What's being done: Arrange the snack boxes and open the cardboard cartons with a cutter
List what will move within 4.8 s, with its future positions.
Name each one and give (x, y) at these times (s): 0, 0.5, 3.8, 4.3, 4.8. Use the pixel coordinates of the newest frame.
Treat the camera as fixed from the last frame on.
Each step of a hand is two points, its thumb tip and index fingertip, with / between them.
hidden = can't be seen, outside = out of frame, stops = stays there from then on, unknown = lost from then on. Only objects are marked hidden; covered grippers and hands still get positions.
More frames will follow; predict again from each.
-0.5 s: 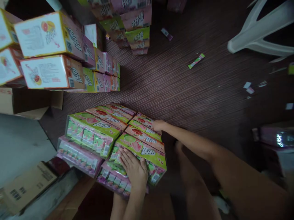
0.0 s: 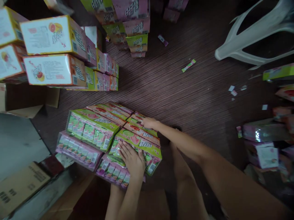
small utility cutter: hidden (142, 133) (131, 157) (123, 161) (107, 168)
left hand: (140, 149)/(124, 143) (136, 151)/(123, 144) (126, 176)/(136, 172) (124, 178)/(134, 177) (122, 178)/(132, 175)

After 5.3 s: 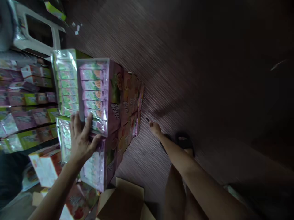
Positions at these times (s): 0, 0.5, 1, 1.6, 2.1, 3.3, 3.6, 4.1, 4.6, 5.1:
small utility cutter: (149, 122) (141, 118) (137, 130) (130, 149) (121, 158) (135, 166) (43, 109) (62, 111) (62, 110) (48, 108)
stack of green and purple snack boxes: (92, 122) (92, 122) (92, 122) (92, 122) (92, 122) (92, 122) (94, 127) (103, 126) (97, 123) (87, 119)
left hand: (100, 132)/(90, 112) (103, 135)/(92, 114) (104, 136)/(92, 115) (104, 135)/(92, 116) (106, 135)/(92, 117) (103, 147)/(91, 132) (82, 149)/(58, 148) (84, 147)/(75, 145) (74, 146)/(65, 145) (72, 146)/(66, 146)
right hand: (151, 122)/(150, 124) (143, 123)/(142, 125) unknown

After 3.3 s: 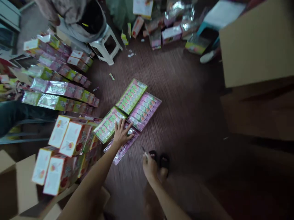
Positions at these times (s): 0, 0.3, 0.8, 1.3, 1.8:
small utility cutter: (145, 153) (124, 103) (124, 105) (124, 105) (112, 98)
stack of green and purple snack boxes: (127, 119) (127, 121) (131, 123) (129, 119) (122, 114)
left hand: (133, 134)/(132, 123) (123, 129)/(110, 123) (121, 129)/(112, 125) (115, 126)/(107, 122) (113, 125)/(106, 123)
right hand: (143, 153)/(142, 154) (128, 105)/(127, 104) (128, 106)/(125, 105) (128, 104)/(123, 102) (114, 96)/(111, 97)

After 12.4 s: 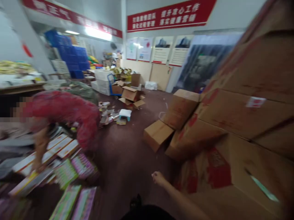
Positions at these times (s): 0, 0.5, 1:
small utility cutter: (153, 175) (253, 167) (278, 180)
right hand: (155, 172)/(158, 175) (246, 167)/(248, 168) (279, 189)/(278, 190)

